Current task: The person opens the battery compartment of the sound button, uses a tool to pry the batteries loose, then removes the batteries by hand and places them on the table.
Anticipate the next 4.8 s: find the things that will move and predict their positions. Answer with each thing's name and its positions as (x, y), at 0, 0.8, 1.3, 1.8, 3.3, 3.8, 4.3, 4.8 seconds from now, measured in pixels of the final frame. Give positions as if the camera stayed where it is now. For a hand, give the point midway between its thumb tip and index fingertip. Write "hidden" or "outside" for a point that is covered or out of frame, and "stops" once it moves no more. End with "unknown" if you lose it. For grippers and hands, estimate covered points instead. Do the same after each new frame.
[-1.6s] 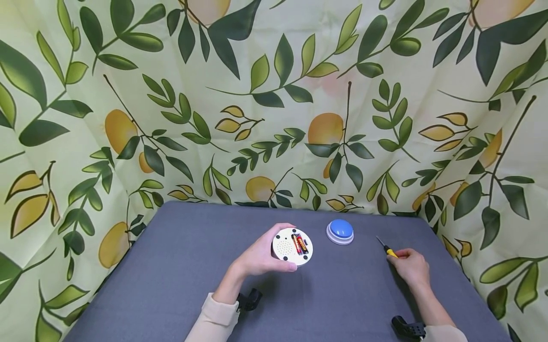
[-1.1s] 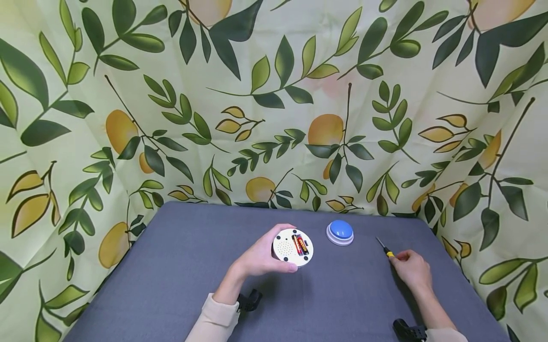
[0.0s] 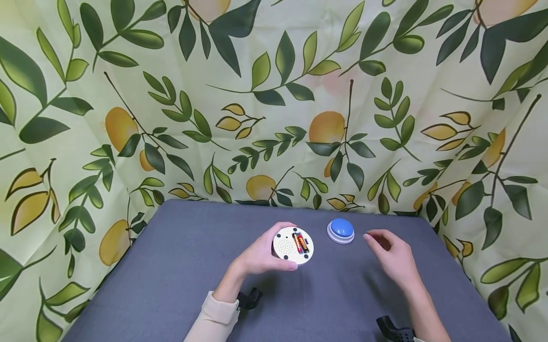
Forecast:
right hand: (371, 237) (343, 235) (327, 236) (317, 244) (308, 251) stops

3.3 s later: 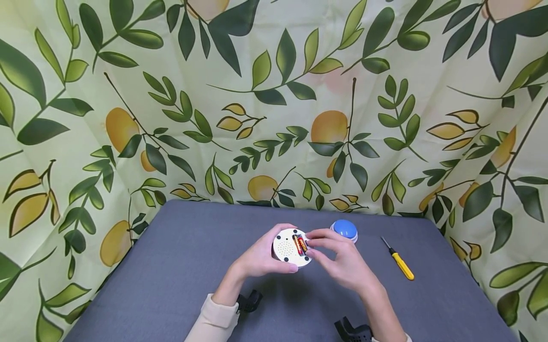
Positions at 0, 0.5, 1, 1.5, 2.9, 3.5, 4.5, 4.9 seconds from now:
white sound button with open battery compartment: (293, 248) (293, 248) (294, 249) (295, 250) (293, 248) (283, 240) (275, 234) (275, 234)
red and black battery: (303, 245) (303, 246) (303, 247) (304, 247) (309, 241) (311, 234) (300, 234) (299, 239)
red and black battery: (299, 247) (298, 247) (299, 248) (300, 249) (297, 246) (287, 237) (278, 231) (278, 232)
left hand: (299, 250) (299, 251) (301, 252) (301, 252) (300, 250) (288, 242) (279, 236) (279, 236)
right hand: (309, 253) (309, 255) (308, 258) (309, 256) (317, 245) (320, 238) (305, 237) (301, 242)

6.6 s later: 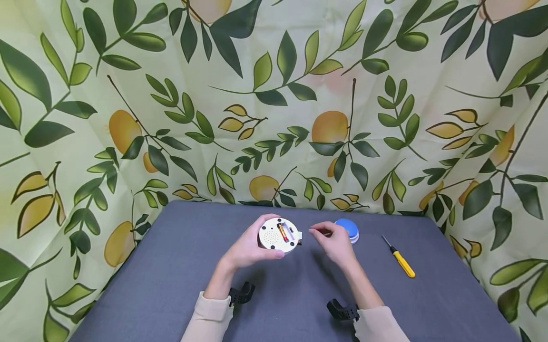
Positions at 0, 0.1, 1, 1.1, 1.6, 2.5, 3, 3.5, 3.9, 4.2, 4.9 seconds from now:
white sound button with open battery compartment: (278, 236) (278, 235) (287, 242) (290, 243) (292, 246) (293, 248) (294, 249) (292, 245) (288, 242) (284, 240) (274, 233)
red and black battery: (283, 233) (282, 233) (291, 239) (295, 241) (298, 244) (300, 247) (303, 246) (302, 244) (301, 243) (302, 240) (300, 238)
left hand: (284, 237) (284, 237) (293, 243) (295, 245) (300, 248) (302, 251) (302, 252) (298, 248) (294, 244) (290, 241) (280, 235)
right hand: (314, 233) (316, 233) (318, 236) (317, 237) (307, 241) (302, 245) (308, 242) stops

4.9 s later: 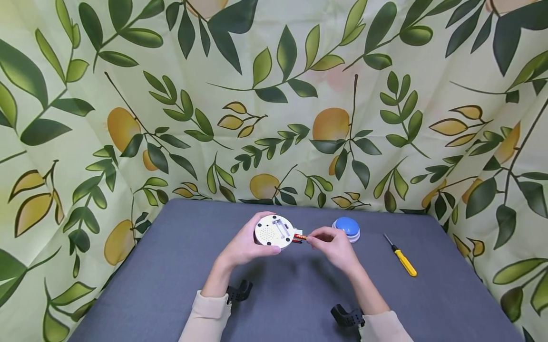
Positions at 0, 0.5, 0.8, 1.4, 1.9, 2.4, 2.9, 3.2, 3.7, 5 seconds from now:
white sound button with open battery compartment: (274, 232) (274, 233) (275, 233) (275, 233) (277, 233) (274, 228) (273, 226) (276, 228) (267, 232) (259, 241)
red and black battery: (301, 237) (298, 238) (296, 245) stops
left hand: (280, 234) (280, 233) (280, 233) (280, 234) (281, 234) (279, 228) (273, 224) (269, 227) (262, 235) (253, 244)
right hand: (310, 241) (305, 242) (304, 246) (303, 248) (304, 247) (300, 234) (289, 235) (288, 234) (279, 235) (271, 244)

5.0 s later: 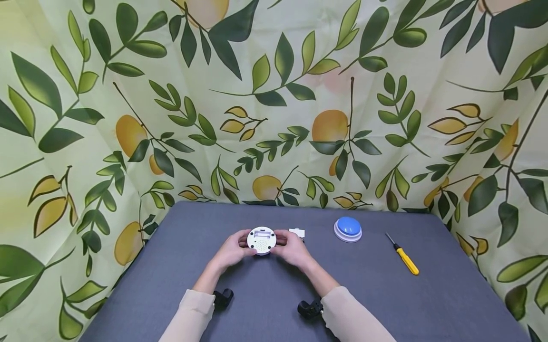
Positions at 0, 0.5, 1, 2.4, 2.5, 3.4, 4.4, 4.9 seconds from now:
blue-topped sound button: (348, 228) (348, 228) (348, 228) (348, 228) (348, 228) (347, 229) (343, 236) (328, 240)
left hand: (256, 244) (253, 240) (270, 227) (331, 223) (332, 223) (346, 230) (341, 237) (325, 240)
right hand: (274, 243) (285, 240) (306, 238) (362, 227) (362, 227) (360, 232) (355, 237) (339, 240)

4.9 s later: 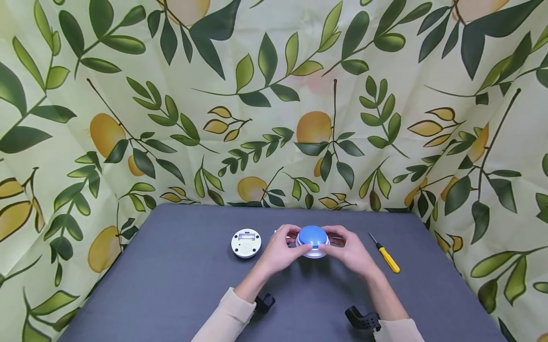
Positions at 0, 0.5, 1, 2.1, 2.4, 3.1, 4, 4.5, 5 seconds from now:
blue-topped sound button: (313, 240) (302, 240) (293, 235) (292, 237) (295, 238) (300, 237) (297, 243) (293, 240) (292, 238)
left hand: (309, 240) (300, 239) (288, 231) (288, 230) (288, 231) (289, 228) (303, 246) (300, 243) (299, 241)
right hand: (323, 240) (315, 240) (306, 240) (304, 237) (307, 237) (312, 234) (306, 240) (304, 237) (307, 234)

